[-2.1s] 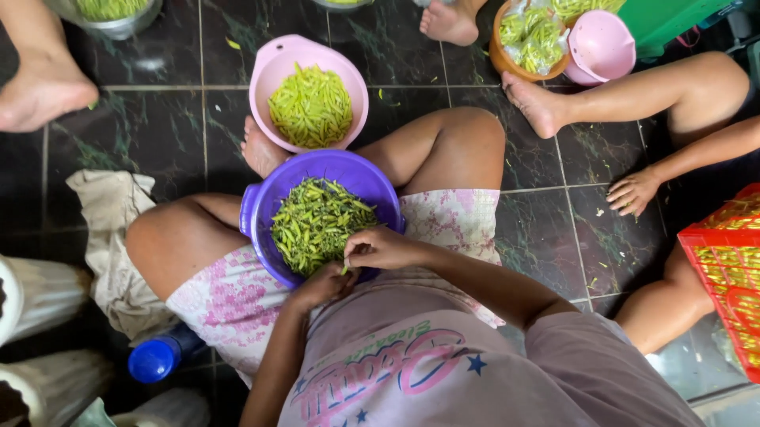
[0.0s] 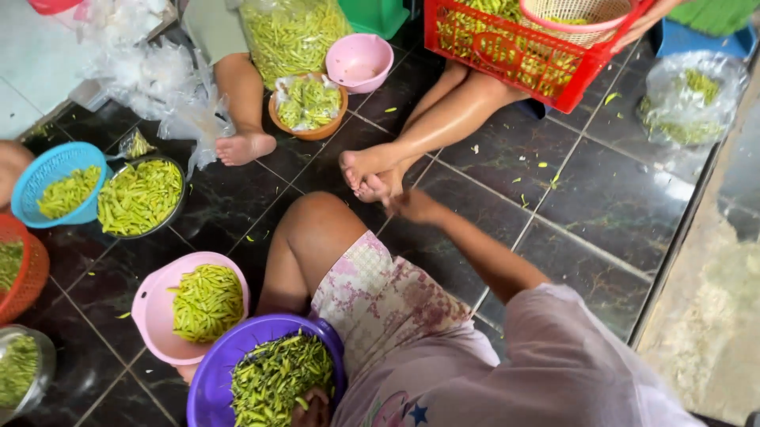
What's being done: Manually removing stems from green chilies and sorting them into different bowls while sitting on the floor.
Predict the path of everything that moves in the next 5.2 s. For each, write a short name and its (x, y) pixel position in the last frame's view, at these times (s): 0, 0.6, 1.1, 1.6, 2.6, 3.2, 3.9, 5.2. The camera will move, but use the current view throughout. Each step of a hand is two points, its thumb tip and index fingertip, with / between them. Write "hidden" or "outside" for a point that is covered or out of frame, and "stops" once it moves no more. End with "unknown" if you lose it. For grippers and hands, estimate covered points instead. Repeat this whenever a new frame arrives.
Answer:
right hand: (381, 203)/(390, 212) (292, 44)/(291, 30) (357, 165)/(360, 184) (298, 371)/(276, 362) (309, 387)/(307, 388) (297, 327)/(302, 326) (300, 375)/(304, 375) (278, 353)/(261, 348)

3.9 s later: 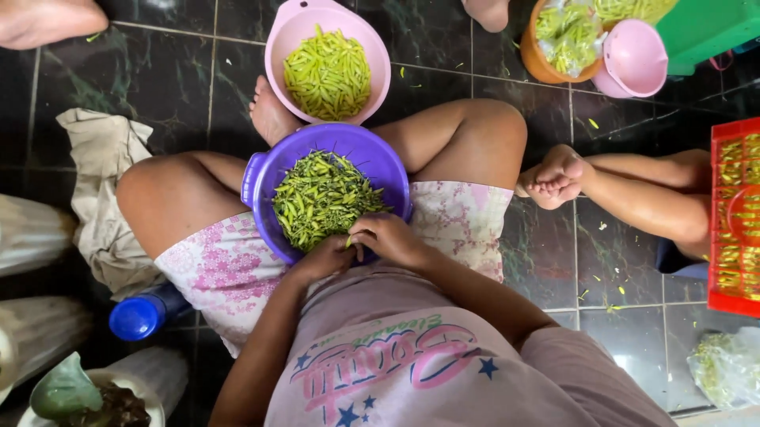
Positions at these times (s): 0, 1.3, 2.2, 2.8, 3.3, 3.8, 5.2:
right hand: (353, 236)/(354, 239) (374, 210)/(365, 191) (338, 158)/(330, 145) (322, 189)/(312, 174) (313, 179)/(304, 164) (345, 203)/(338, 196) (331, 203)/(326, 183)

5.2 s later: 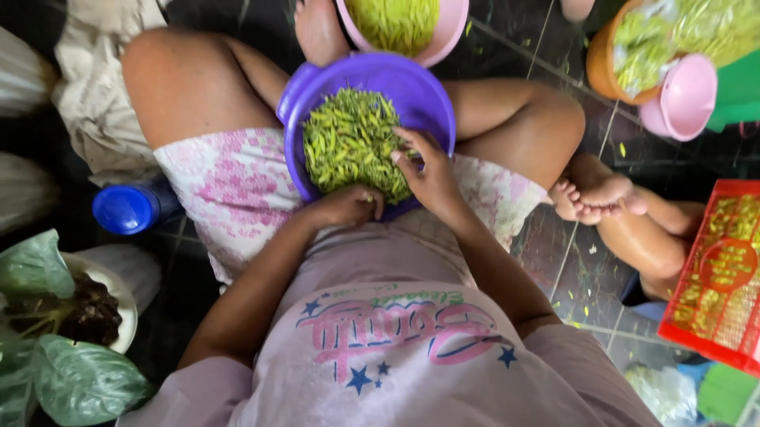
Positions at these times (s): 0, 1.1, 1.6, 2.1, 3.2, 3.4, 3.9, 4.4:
green chili: (399, 155) (381, 196) (369, 197) (370, 199) hidden hidden hidden hidden
left hand: (371, 201)/(375, 219) (374, 206)/(379, 215) (366, 208)/(371, 216) (371, 211)/(370, 223) (380, 204)/(390, 203) (378, 204)/(388, 200) (371, 210)/(389, 205) (377, 205)/(371, 220)
right hand: (392, 151)/(392, 126) (395, 190)/(394, 187) (377, 197)/(384, 196) (398, 173)/(396, 170) (398, 192)/(396, 188) (396, 195)/(400, 190) (391, 204)/(390, 201) (376, 206)/(379, 193)

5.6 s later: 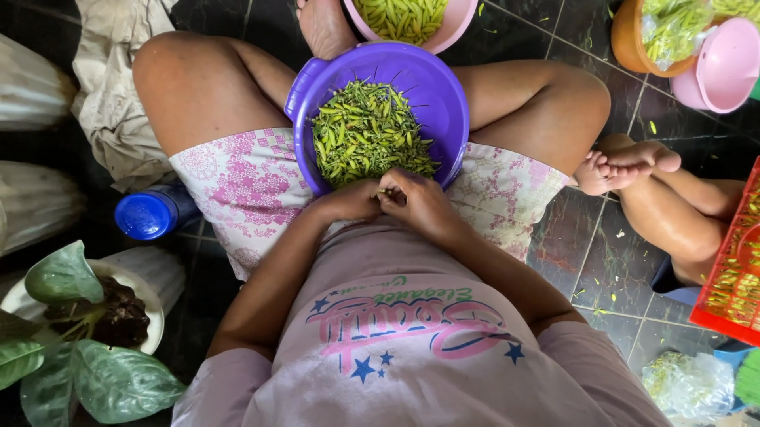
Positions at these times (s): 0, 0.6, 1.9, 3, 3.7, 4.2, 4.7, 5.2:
left hand: (377, 207)/(384, 213) (390, 204)/(399, 201) (380, 202)/(397, 199) (379, 204)/(383, 217) (380, 201)/(376, 218) (381, 199)/(377, 217) stops
right hand: (380, 196)/(383, 188) (415, 144)/(415, 129) (387, 192)/(385, 186) (393, 146)/(384, 140) (379, 196)/(384, 190) (390, 172)/(385, 172) (387, 142)/(380, 137) (393, 152)/(391, 144)

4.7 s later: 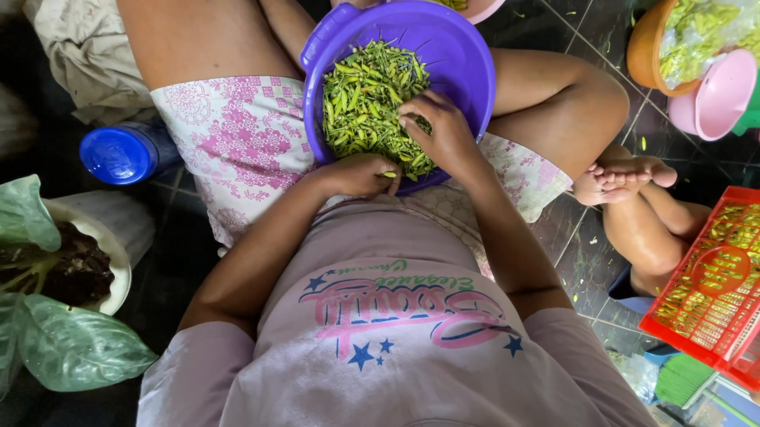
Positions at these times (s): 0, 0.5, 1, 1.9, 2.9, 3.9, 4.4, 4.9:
green chili: hidden hidden hidden hidden (400, 129) (393, 169) (390, 171) hidden
right hand: (408, 118)/(401, 111) (417, 132)/(417, 123) (391, 167)/(393, 161) (394, 131)/(390, 119) (410, 132)/(402, 120) (398, 169)/(398, 164) (397, 167)/(392, 171) (393, 178)/(394, 167)

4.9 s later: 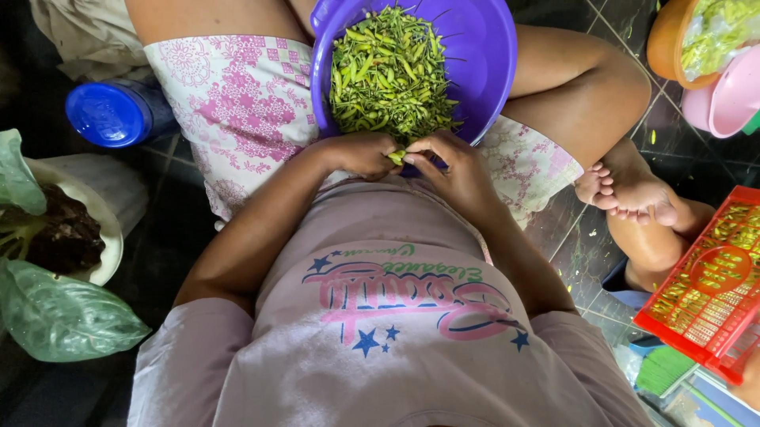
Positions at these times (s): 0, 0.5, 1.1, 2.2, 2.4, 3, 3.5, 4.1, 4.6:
small bunch of green chilies: (395, 158) (395, 157) (398, 156) (399, 156) (397, 155) (395, 161) (400, 157) (406, 134) (416, 143)
left hand: (391, 165)/(381, 179) (390, 167)/(381, 182) (390, 167)/(388, 177) (394, 165)/(389, 178) (393, 164)/(389, 177) (392, 167)/(382, 179) (394, 163)/(387, 178) (411, 146)/(397, 161) (424, 153)/(403, 170)
right hand: (407, 160)/(409, 148) (408, 150)/(407, 145) (419, 63)/(417, 53) (418, 157)/(415, 147) (412, 159)/(410, 150) (407, 168)/(407, 164) (417, 159)/(418, 153) (463, 145)/(465, 138) (461, 154)/(458, 142)

